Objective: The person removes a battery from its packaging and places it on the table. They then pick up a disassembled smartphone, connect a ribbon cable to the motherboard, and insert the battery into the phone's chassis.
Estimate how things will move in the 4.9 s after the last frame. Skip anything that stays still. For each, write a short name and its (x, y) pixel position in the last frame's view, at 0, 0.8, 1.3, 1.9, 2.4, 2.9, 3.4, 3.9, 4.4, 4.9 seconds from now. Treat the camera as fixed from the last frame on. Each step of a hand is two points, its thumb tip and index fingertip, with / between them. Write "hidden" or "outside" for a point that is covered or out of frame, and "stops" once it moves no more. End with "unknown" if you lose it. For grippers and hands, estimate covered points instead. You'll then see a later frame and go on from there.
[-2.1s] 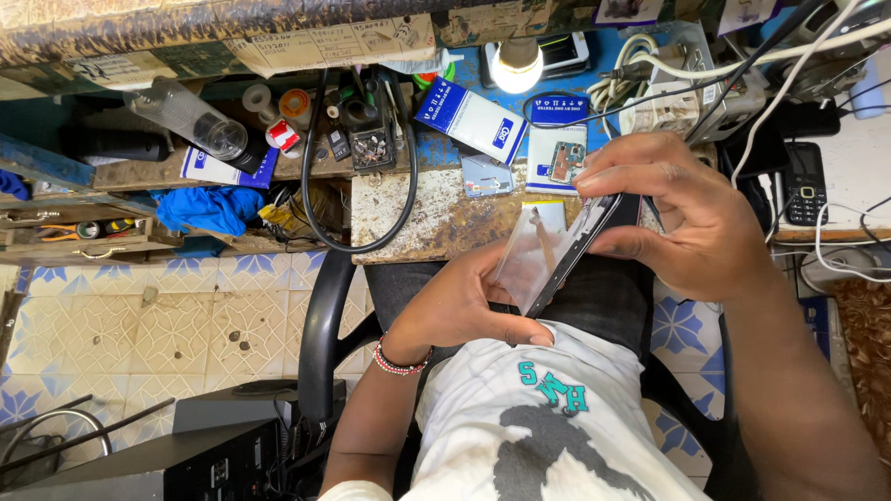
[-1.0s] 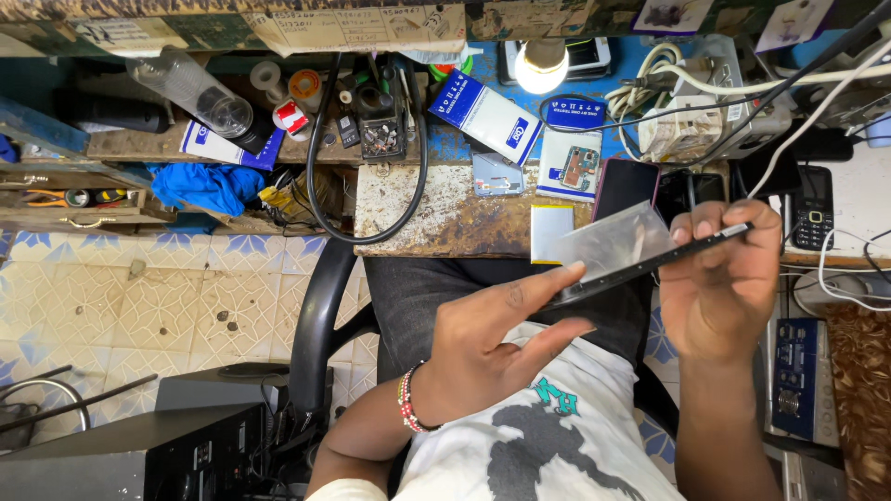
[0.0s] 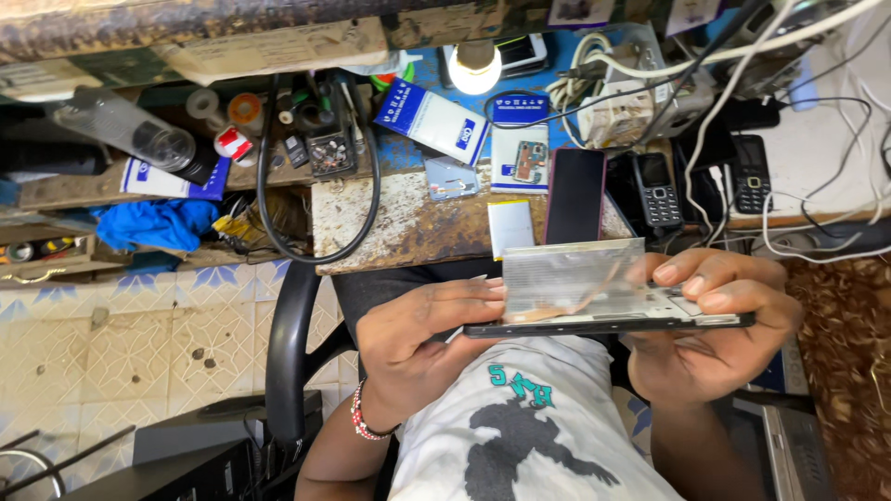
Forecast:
disassembled smartphone chassis with screen: (610, 317) (557, 266) (562, 288) (568, 282) (564, 310) (558, 314) (560, 315) (561, 314) (562, 314) (549, 283)
left hand: (500, 338)/(494, 310) (490, 259)/(494, 249) (500, 262)/(507, 269) (425, 338)/(502, 233) (509, 356)/(504, 320) (482, 350)/(500, 325) (498, 346)/(505, 327) (497, 347)/(507, 327) (486, 351)/(502, 324) (498, 290)/(493, 271)
right hand: (633, 327)/(716, 307) (636, 308)/(637, 196) (641, 311)/(605, 301) (627, 296)/(631, 284) (621, 331)/(630, 306) (601, 332)/(623, 320) (634, 330)/(626, 322) (599, 329)/(627, 320) (632, 334)/(628, 308) (607, 288)/(613, 262)

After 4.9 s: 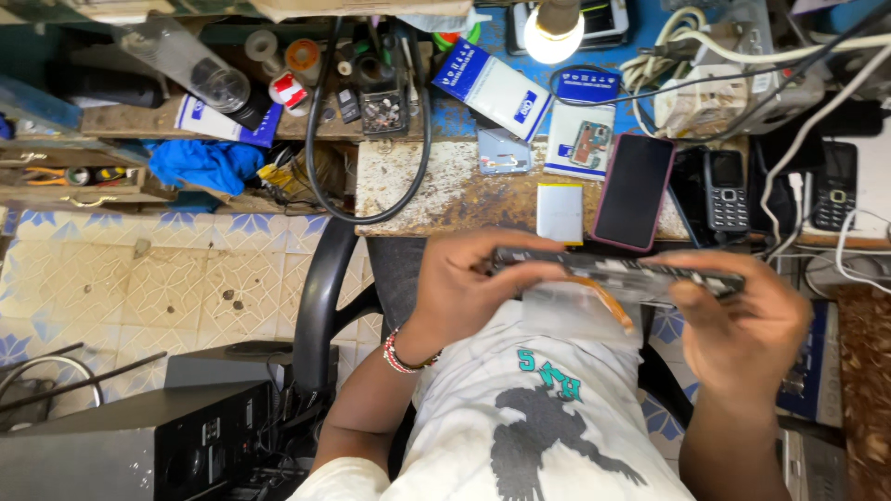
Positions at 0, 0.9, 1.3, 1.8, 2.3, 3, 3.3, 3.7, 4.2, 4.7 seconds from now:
disassembled smartphone chassis with screen: (613, 273) (613, 270) (628, 312) (638, 314) (605, 288) (616, 246) (594, 245) (573, 239) (571, 232) (574, 226)
left hand: (560, 272)/(556, 252) (574, 296)/(571, 242) (632, 378)/(632, 314) (634, 386)/(641, 323) (569, 273)/(600, 270) (595, 267)/(592, 261) (587, 256)/(594, 228) (576, 246)/(571, 229) (564, 226)/(567, 237) (553, 197)/(577, 210)
right hand: (674, 287)/(683, 261) (681, 278)/(673, 270) (638, 287)/(627, 266) (645, 287)/(626, 276) (652, 260)/(653, 280) (639, 297)/(714, 228) (622, 273)/(643, 239) (619, 267)/(627, 256) (580, 272)/(602, 247) (557, 268)/(564, 251)

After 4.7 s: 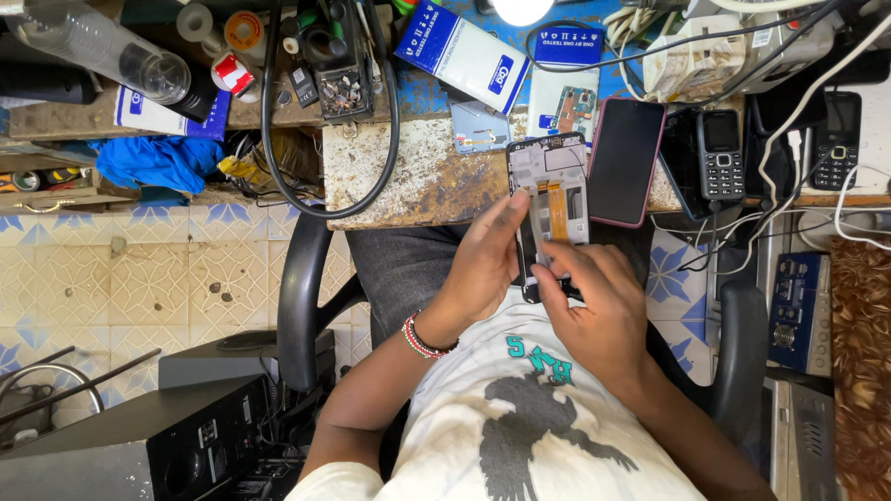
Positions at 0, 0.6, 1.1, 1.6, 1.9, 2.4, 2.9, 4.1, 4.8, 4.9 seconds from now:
disassembled smartphone chassis with screen: (553, 217) (560, 215) (465, 306) (457, 298) (462, 299) (468, 301) (471, 302) (482, 323) (489, 327) (492, 327)
green and copper phone motherboard: (575, 110) (575, 110) (575, 110) (575, 110) (575, 110) (560, 111) (569, 122) (495, 257) (485, 273) (488, 274)
left hand: (528, 188)/(555, 199) (542, 222)/(552, 218) (451, 312)/(469, 285) (454, 319)/(480, 280) (461, 309)/(486, 279) (473, 299)/(496, 279) (469, 287)/(494, 281) (493, 305)/(507, 300) (514, 323)/(520, 294) (514, 319)/(518, 293)
right hand: (537, 263)/(543, 245) (527, 281)/(532, 262) (551, 248)/(549, 230) (509, 244)/(517, 199) (519, 249)/(520, 197) (559, 138)/(576, 82) (555, 136)/(559, 108) (511, 261)/(518, 239) (507, 268)/(497, 251) (509, 266)/(497, 251)

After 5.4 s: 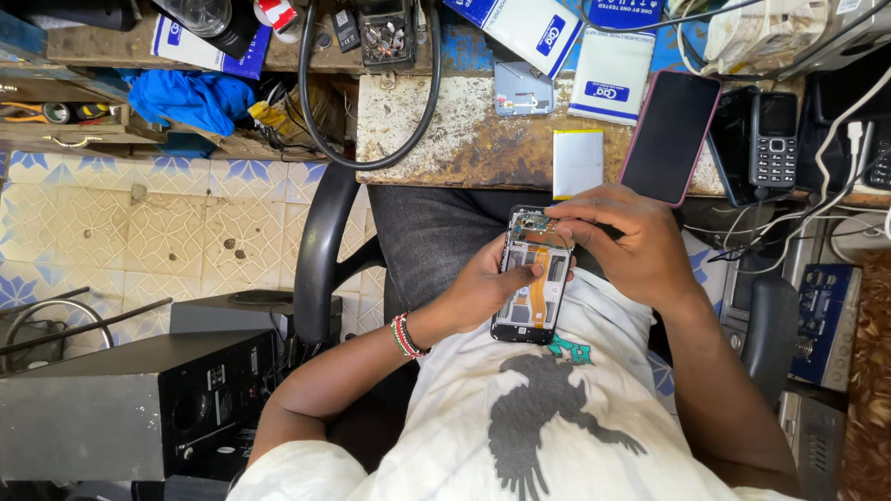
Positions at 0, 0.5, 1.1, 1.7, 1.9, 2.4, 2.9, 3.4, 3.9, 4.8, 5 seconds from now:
green and copper phone motherboard: (537, 228) (539, 228) (545, 233) (543, 248) (549, 254) (547, 253) (549, 253) (545, 250) stops
left hand: (544, 266)/(552, 237) (552, 264)/(563, 238) (529, 244)/(548, 237) (533, 247)/(552, 218) (542, 253)/(556, 215) (525, 244)/(555, 215) (525, 245)/(556, 221) (538, 253)/(556, 219) (529, 255)/(549, 212) stops
right hand: (563, 223)/(551, 210) (564, 216)/(550, 205) (552, 242)/(562, 195) (564, 257)/(568, 231) (561, 253)/(563, 236) (562, 250)/(561, 238) (571, 262)/(568, 240) (564, 255)/(560, 243) (569, 255)/(560, 244) (561, 248)/(564, 227) (560, 229)/(559, 222)

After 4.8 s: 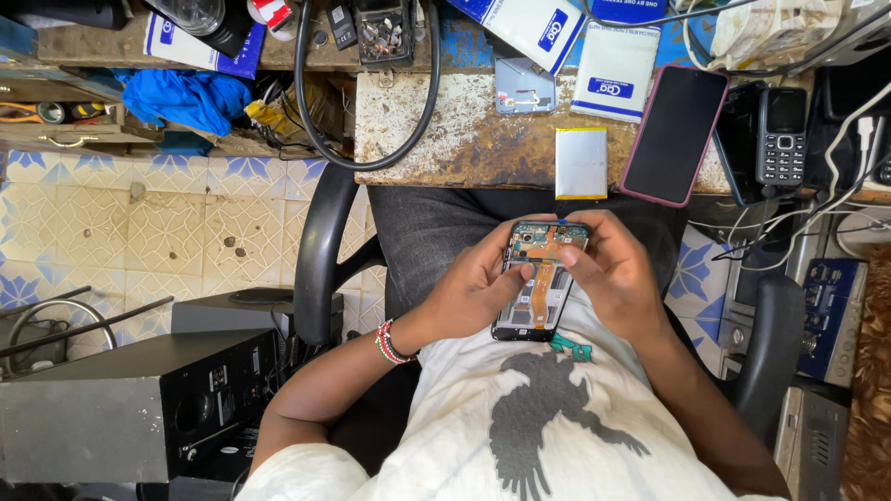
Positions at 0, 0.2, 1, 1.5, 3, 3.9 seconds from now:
disassembled smartphone chassis with screen: (539, 281) (538, 285) (543, 283) (542, 281) (542, 270) (528, 248)
green and copper phone motherboard: (547, 242) (544, 248) (550, 240) (547, 238) (551, 226) (527, 196)
left hand: (535, 263)/(551, 215) (533, 266)/(550, 218) (528, 254)/(547, 215) (528, 259)/(544, 223) (529, 248)/(545, 226) (489, 184)/(564, 193)
right hand: (563, 251)/(566, 229) (562, 232)/(561, 225) (570, 245)/(569, 250) (558, 255)/(561, 235) (527, 289)/(531, 294) (525, 265)/(531, 264)

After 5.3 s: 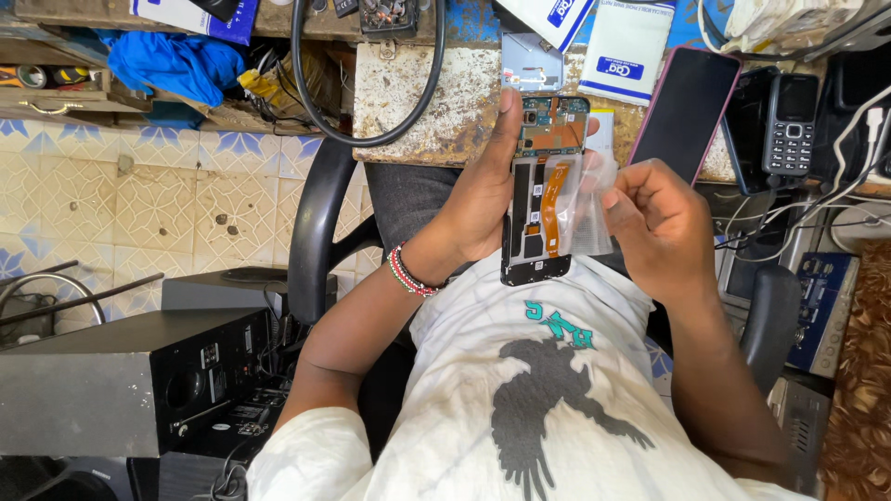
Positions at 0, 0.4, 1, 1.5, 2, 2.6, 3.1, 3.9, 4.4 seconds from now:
disassembled smartphone chassis with screen: (543, 192) (542, 166) (551, 154) (563, 164) (584, 232) (586, 213) (583, 228) (589, 222) (589, 212)
green and copper phone motherboard: (553, 124) (542, 94) (541, 87) (560, 100) (597, 173) (593, 155) (595, 169) (600, 162) (600, 155)
left hand: (508, 94)/(599, 129) (498, 76)/(575, 83) (488, 77)/(572, 70) (498, 86)/(607, 68) (538, 214)/(530, 158) (526, 140)/(632, 163) (569, 228)/(534, 157) (544, 145)/(634, 160) (552, 163)/(611, 122)
right hand: (607, 192)/(615, 209) (533, 273)/(627, 172) (539, 260)/(589, 194) (538, 274)/(602, 190) (626, 236)/(719, 148) (596, 225)/(577, 234) (592, 229)/(595, 200) (591, 220)/(599, 206) (577, 233)/(598, 204)

